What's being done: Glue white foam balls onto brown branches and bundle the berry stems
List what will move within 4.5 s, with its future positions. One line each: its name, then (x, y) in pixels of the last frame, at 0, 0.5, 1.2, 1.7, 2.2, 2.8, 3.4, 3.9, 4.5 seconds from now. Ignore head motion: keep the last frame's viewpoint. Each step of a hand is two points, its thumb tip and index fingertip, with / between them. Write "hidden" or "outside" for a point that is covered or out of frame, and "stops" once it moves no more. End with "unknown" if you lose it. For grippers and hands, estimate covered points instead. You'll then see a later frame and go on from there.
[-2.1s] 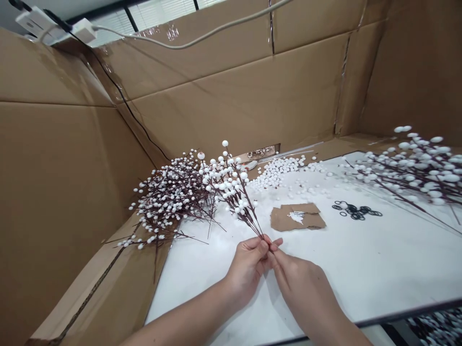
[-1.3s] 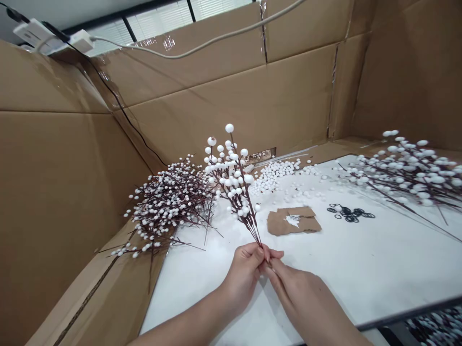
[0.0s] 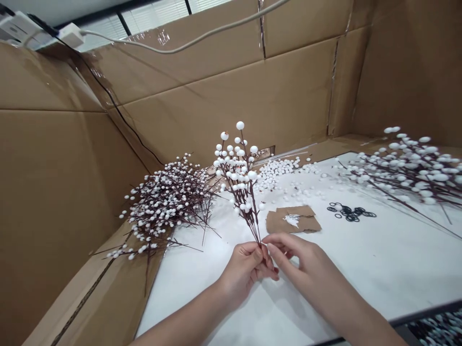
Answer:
bunch of white berry stems: (242, 183) (248, 183) (255, 184) (253, 184) (245, 183) (242, 187) (257, 191) stops
white berry stem: hidden hidden hidden hidden (395, 193) (343, 205) (281, 176) (271, 178) (265, 185)
left hand: (266, 246)/(269, 264) (271, 250)/(274, 267) (269, 250)/(267, 273) (272, 253)/(260, 259) (266, 242)/(264, 259) (265, 241)/(265, 258) (272, 251)/(273, 271) (273, 254)/(274, 274) (277, 258)/(275, 281)
right hand: (272, 246)/(262, 247) (269, 242)/(271, 254) (273, 242)/(270, 254) (410, 209)/(411, 206) (412, 209)/(415, 213) (308, 229)/(311, 245) (274, 237)/(282, 252) (273, 238)/(283, 253) (275, 238)/(278, 249)

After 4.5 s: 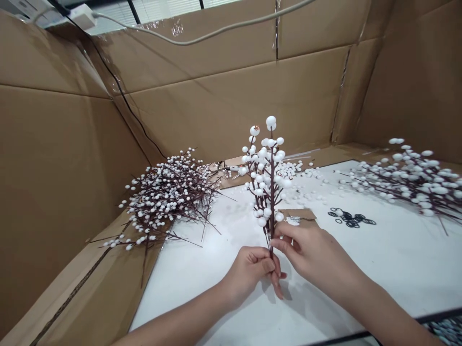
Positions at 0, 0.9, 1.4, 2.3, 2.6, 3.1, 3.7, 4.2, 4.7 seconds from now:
bunch of white berry stems: (263, 190) (258, 186) (252, 190) (264, 190) (266, 191) (269, 189) stops
white berry stem: hidden (427, 183) (435, 153) (298, 170) (286, 174) (267, 183) (261, 186) (262, 191) hidden
left hand: (281, 258)/(278, 280) (278, 251)/(276, 270) (270, 241)/(267, 259) (276, 252)/(275, 269) (278, 255)/(277, 272) (277, 259)/(277, 271) (273, 271)/(279, 276) (286, 257)/(285, 276) (280, 254)/(275, 276)
right hand: (278, 238)/(281, 249) (459, 205)/(457, 214) (394, 199)/(397, 206) (281, 241)/(274, 236) (280, 241)/(280, 245) (275, 237)/(277, 245) (272, 235)/(273, 250) (272, 241)/(276, 254) (342, 238)/(341, 247)

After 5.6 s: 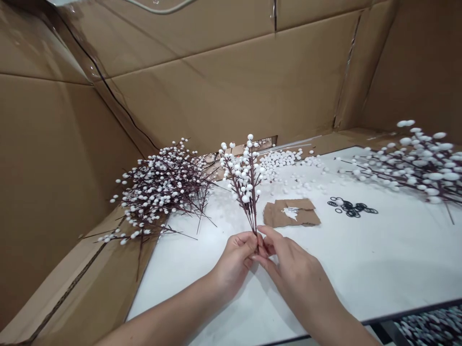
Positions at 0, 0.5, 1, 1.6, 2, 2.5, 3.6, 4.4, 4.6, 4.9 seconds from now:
bunch of white berry stems: (245, 185) (237, 185) (237, 185) (235, 191) (238, 187) (239, 187) (238, 188) (242, 180) (240, 180) (231, 182)
left hand: (262, 234)/(261, 254) (259, 232)/(263, 249) (263, 236)/(265, 252) (264, 237)/(268, 252) (263, 236)/(265, 254) (263, 237)/(270, 254) (263, 237)/(271, 250) (266, 239)/(275, 255) (265, 240)/(273, 258) (263, 238)/(269, 256)
right hand: (261, 251)/(259, 231) (265, 253)/(267, 229) (265, 252)/(268, 230) (267, 253)/(270, 248) (276, 241)/(269, 239) (258, 218)/(260, 230) (259, 226)/(260, 237) (255, 228)/(256, 228) (256, 228)/(260, 228) (258, 228)/(260, 229)

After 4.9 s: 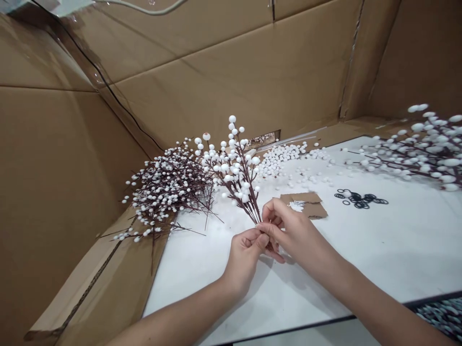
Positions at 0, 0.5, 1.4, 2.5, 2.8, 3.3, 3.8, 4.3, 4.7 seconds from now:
bunch of white berry stems: (235, 178) (238, 181) (239, 180) (252, 176) (256, 176) (265, 172) (274, 163) (257, 178) (255, 178)
left hand: (269, 231)/(276, 249) (263, 224)/(266, 242) (268, 230)/(274, 247) (277, 235)/(281, 258) (275, 236)/(279, 258) (271, 240)/(279, 260) (267, 239)/(273, 260) (268, 234)/(269, 252) (268, 229)/(268, 249)
right hand: (264, 222)/(266, 223) (269, 252)/(267, 238) (268, 245)/(269, 235) (266, 228)/(269, 229) (265, 227)/(267, 227) (264, 227)/(266, 230) (262, 227)/(265, 225) (279, 219)/(277, 213) (453, 176)/(456, 179)

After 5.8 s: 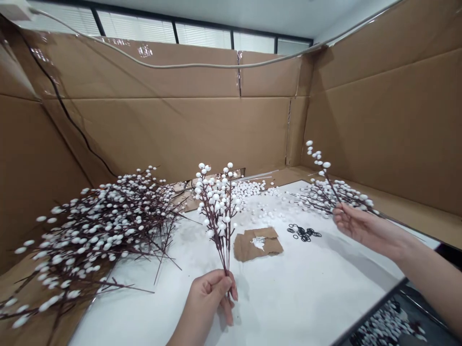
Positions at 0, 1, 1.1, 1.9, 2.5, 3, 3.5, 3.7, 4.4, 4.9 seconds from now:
bunch of white berry stems: (219, 213) (226, 214) (225, 215) (230, 215) (221, 211) (220, 210) (211, 211) (219, 213) (219, 214) (218, 210)
white berry stem: (327, 178) (245, 209) (245, 209) (238, 211) hidden hidden hidden hidden hidden hidden
white berry stem: hidden hidden hidden hidden hidden (334, 206) (328, 198) (324, 194) (242, 205) (232, 204)
left hand: (235, 273)/(232, 296) (241, 293)/(241, 305) (243, 294)/(241, 305) (243, 286)/(238, 307) (240, 281)/(238, 304) (240, 280)/(238, 301) (231, 270)/(231, 292) (232, 272)/(234, 295) (234, 276)/(238, 296) (235, 280)/(236, 298)
right hand: (340, 202)/(339, 209) (235, 269)/(236, 273) (236, 269)/(236, 275) (238, 264)/(238, 268) (295, 228)/(297, 237) (344, 221)/(348, 229) unknown

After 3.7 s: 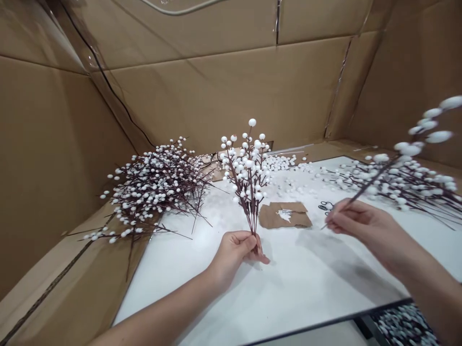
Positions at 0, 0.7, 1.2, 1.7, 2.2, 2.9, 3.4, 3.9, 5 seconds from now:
bunch of white berry stems: (248, 181) (248, 182) (247, 178) (261, 182) (259, 181) (258, 184) (255, 181) (254, 182) (259, 186)
white berry stem: (390, 165) (272, 175) (262, 173) (274, 176) hidden hidden hidden hidden hidden
white berry stem: hidden hidden hidden hidden hidden (401, 184) (395, 166) (409, 155) (280, 173)
left hand: (261, 234)/(260, 253) (262, 238)/(264, 255) (263, 241)/(262, 255) (271, 249)/(264, 264) (269, 246)/(264, 264) (267, 248)/(264, 264) (266, 246)/(262, 263) (267, 243)/(264, 262) (269, 245)/(266, 263)
right hand: (326, 214)/(332, 216) (259, 238)/(266, 247) (264, 234)/(264, 244) (273, 242)/(273, 252) (381, 199)/(378, 199) (424, 203)/(416, 209) (435, 191)/(425, 194) (411, 182)/(411, 193) (266, 218)/(273, 222)

